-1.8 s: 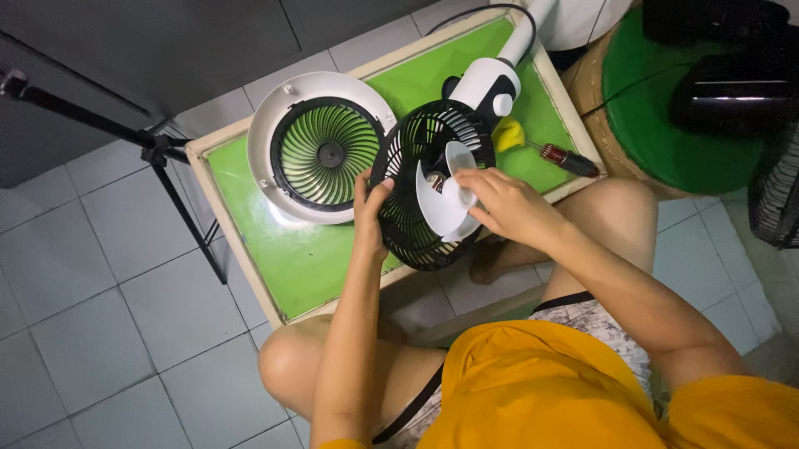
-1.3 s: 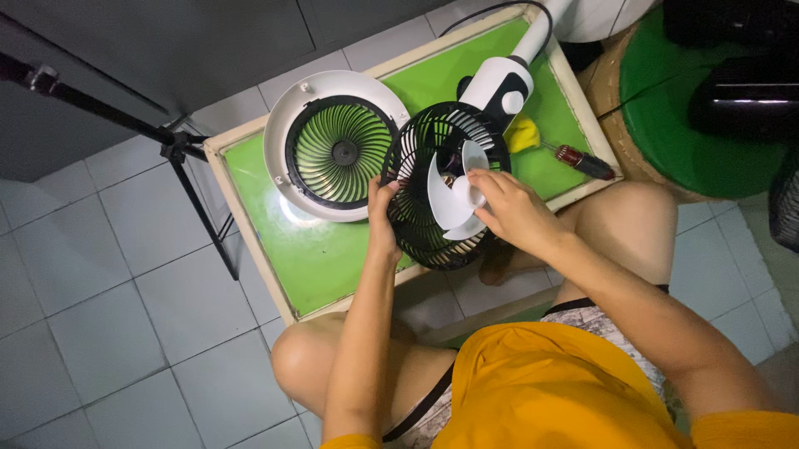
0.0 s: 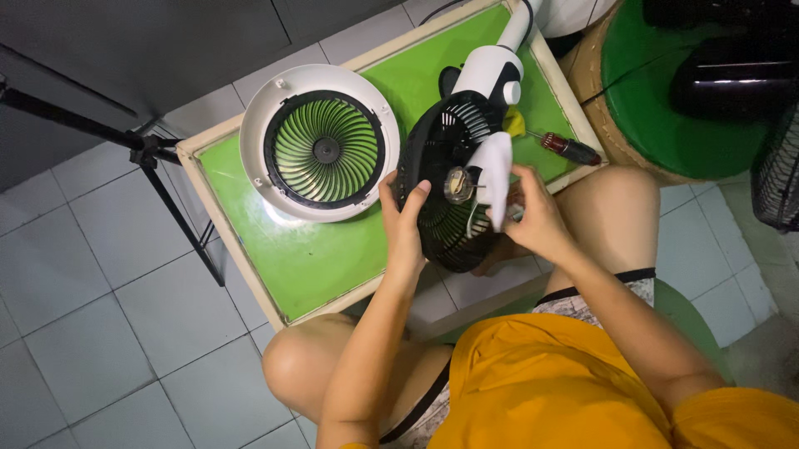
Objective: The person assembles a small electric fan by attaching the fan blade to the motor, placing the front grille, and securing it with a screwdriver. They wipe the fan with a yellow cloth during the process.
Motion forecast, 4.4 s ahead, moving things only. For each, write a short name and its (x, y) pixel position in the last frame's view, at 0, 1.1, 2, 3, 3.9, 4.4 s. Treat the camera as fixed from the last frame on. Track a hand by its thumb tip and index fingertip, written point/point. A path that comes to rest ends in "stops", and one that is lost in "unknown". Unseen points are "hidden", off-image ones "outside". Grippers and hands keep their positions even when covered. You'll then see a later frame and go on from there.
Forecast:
white three-blade fan propeller: (492, 181) (515, 165) (509, 164) (512, 168) (434, 194) (446, 198)
white fan body with black rear cage: (469, 120) (484, 98) (470, 100) (473, 101) (450, 121) (454, 125)
left hand: (423, 185)/(404, 170) (457, 238)/(397, 155) (457, 233)/(398, 154) (466, 237)/(404, 155) (367, 217)/(359, 189) (388, 226)/(382, 200)
right hand: (490, 213)/(508, 167) (509, 197)/(516, 162) (521, 194)/(525, 141) (530, 192)/(533, 147) (457, 208)/(447, 182) (466, 213)/(466, 184)

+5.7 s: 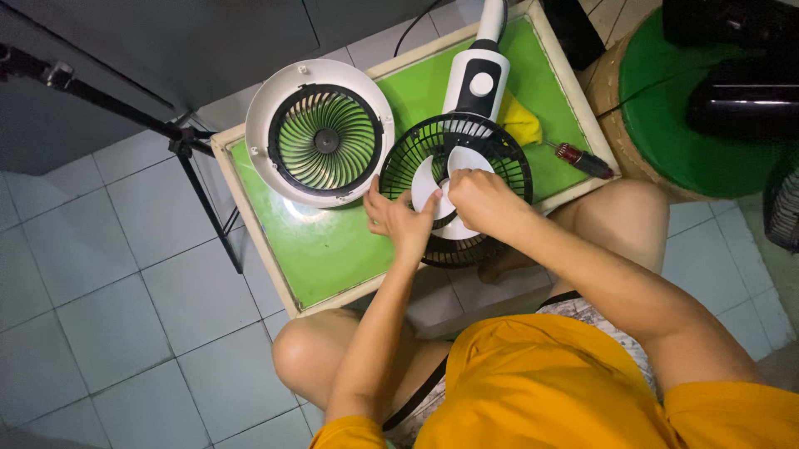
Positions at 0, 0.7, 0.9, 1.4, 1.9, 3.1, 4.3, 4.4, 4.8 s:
white three-blade fan propeller: (448, 193) (464, 190) (484, 187) (525, 172) (554, 167) (574, 173) (573, 190) (570, 186) (561, 162)
white fan body with black rear cage: (466, 125) (471, 121) (478, 115) (488, 114) (499, 110) (479, 95) (473, 96) stops
left hand: (441, 194)/(416, 197) (404, 188)/(382, 168) (410, 194)/(395, 163) (466, 197)/(442, 146) (493, 196)/(464, 135) (409, 158)/(404, 128) (419, 168)/(407, 129) stops
right hand: (472, 199)/(467, 189) (479, 207)/(482, 171) (497, 204)/(503, 166) (527, 198)/(532, 156) (570, 185)/(560, 164) (617, 161)/(564, 166) (614, 173)/(569, 170) (607, 174)/(566, 170) (585, 160)/(557, 153)

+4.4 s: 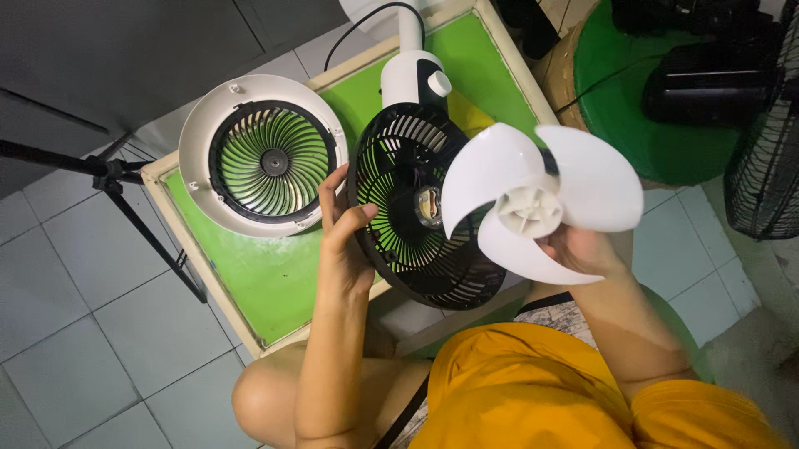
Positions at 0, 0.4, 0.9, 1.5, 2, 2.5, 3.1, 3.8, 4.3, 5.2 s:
white three-blade fan propeller: (531, 207) (520, 178) (500, 174) (493, 175) (491, 174) (440, 205) (428, 213) (420, 217) (432, 210) (438, 210)
white fan body with black rear cage: (416, 127) (411, 123) (413, 128) (416, 129) (414, 130) (408, 138) (407, 142) (405, 136) (412, 133) (417, 136)
left hand: (367, 212)/(350, 166) (365, 210)/(348, 165) (399, 212)/(365, 165) (415, 214)/(378, 169) (414, 212)/(376, 169) (369, 226)/(355, 195) (397, 219)/(380, 231) (396, 220)/(383, 229) (386, 215)/(348, 193) (386, 220)/(378, 192)
right hand: (566, 193)/(524, 190) (543, 176)/(514, 169) (520, 175)/(505, 169) (511, 168)/(496, 174) (511, 169)/(495, 172) (427, 222)/(463, 192) (414, 237)/(449, 201) (401, 168)/(412, 164) (426, 168)/(431, 149) (441, 150)/(440, 142)

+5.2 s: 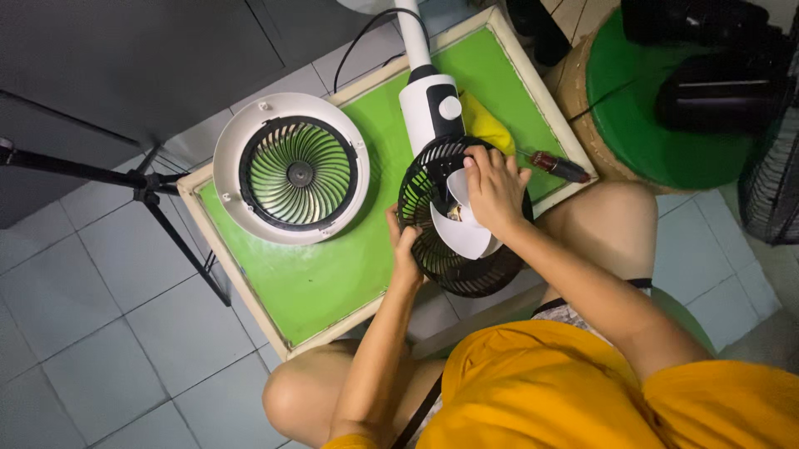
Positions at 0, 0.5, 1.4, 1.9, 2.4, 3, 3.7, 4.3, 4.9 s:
white three-blade fan propeller: (466, 220) (479, 212) (480, 222) (479, 222) (481, 220) (470, 220) (471, 224) (483, 221) (483, 222)
left hand: (415, 228)/(407, 201) (405, 223)/(397, 201) (406, 227)/(403, 207) (400, 220)/(393, 205) (418, 219)/(408, 203) (405, 224)/(407, 204) (394, 214)/(392, 206) (397, 202)/(379, 190) (400, 221)/(401, 187)
right hand: (470, 162)/(469, 154) (498, 173)/(499, 156) (482, 240)/(476, 208) (470, 235)/(479, 202) (482, 228)/(482, 205) (471, 238)/(472, 210) (473, 242)/(470, 212) (487, 189)/(488, 181) (486, 247)/(485, 210)

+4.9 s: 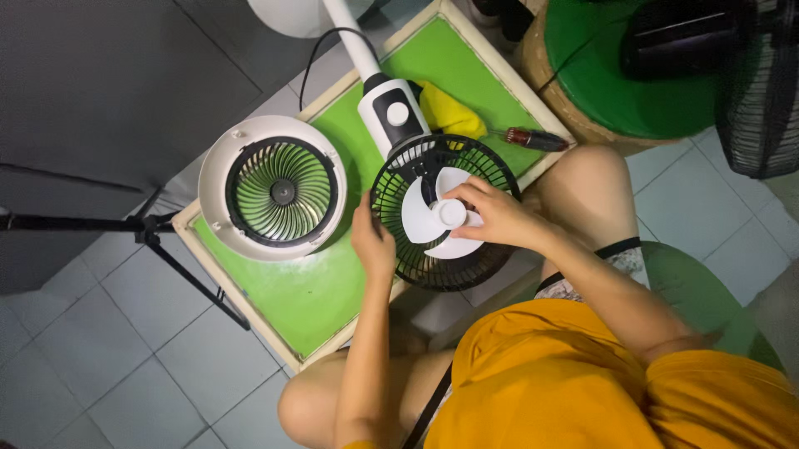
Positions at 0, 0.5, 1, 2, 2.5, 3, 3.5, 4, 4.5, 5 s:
white three-blade fan propeller: (448, 213) (450, 210) (448, 202) (453, 205) (457, 204) (464, 205) (455, 242) stops
white-rimmed spiral front grille: (277, 190) (277, 190) (277, 190) (277, 190) (277, 190) (276, 191) (316, 138) (452, 120) (441, 190) (456, 202)
left hand: (374, 225)/(368, 192) (390, 215)/(373, 194) (382, 221)/(370, 190) (388, 218)/(374, 199) (393, 211)/(380, 201) (340, 222)/(340, 215) (396, 218)/(395, 199) (383, 214)/(334, 188) (308, 188)/(340, 160) (376, 211)/(347, 186)
right hand: (455, 237)/(448, 201) (458, 227)/(444, 193) (440, 216)/(455, 188) (455, 225)/(447, 178) (457, 221)/(453, 189) (466, 187)/(467, 157) (468, 179)/(461, 135) (534, 156)/(512, 116) (511, 166)/(513, 145) (520, 164)/(534, 122)

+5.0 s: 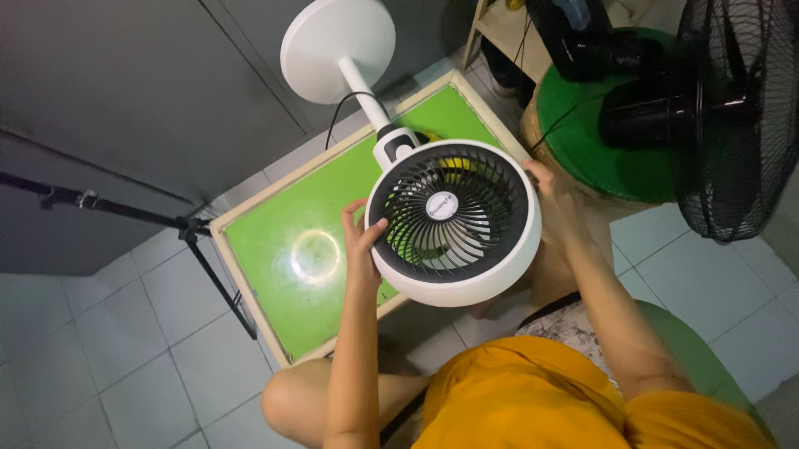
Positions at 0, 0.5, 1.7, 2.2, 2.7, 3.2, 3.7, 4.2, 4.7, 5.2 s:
white three-blade fan propeller: (457, 239) (457, 239) (457, 239) (457, 239) (447, 225) (366, 258) (344, 241) (350, 245) (357, 230) (358, 243)
white fan body with black rear cage: (399, 150) (399, 150) (399, 150) (399, 150) (408, 186) (375, 195) (339, 202) (366, 174) (388, 151) (400, 161)
white-rimmed spiral front grille: (449, 217) (455, 214) (453, 207) (499, 190) (508, 172) (449, 249) (412, 180) (343, 213) (316, 216) (327, 222)
left hand: (384, 221)/(365, 200) (393, 235)/(361, 215) (396, 252)/(388, 231) (365, 252)/(368, 245) (412, 267)/(390, 247) (324, 257)/(319, 226) (291, 252)/(278, 242) (282, 252)/(278, 234) stops
right hand: (518, 198)/(529, 162) (559, 177)/(522, 184) (511, 215)/(509, 196) (562, 182)/(538, 176) (543, 177)/(518, 176) (486, 212)/(468, 214) (468, 159)/(443, 162) (389, 153)/(385, 155) (387, 103)/(386, 111) (407, 108)/(408, 111)

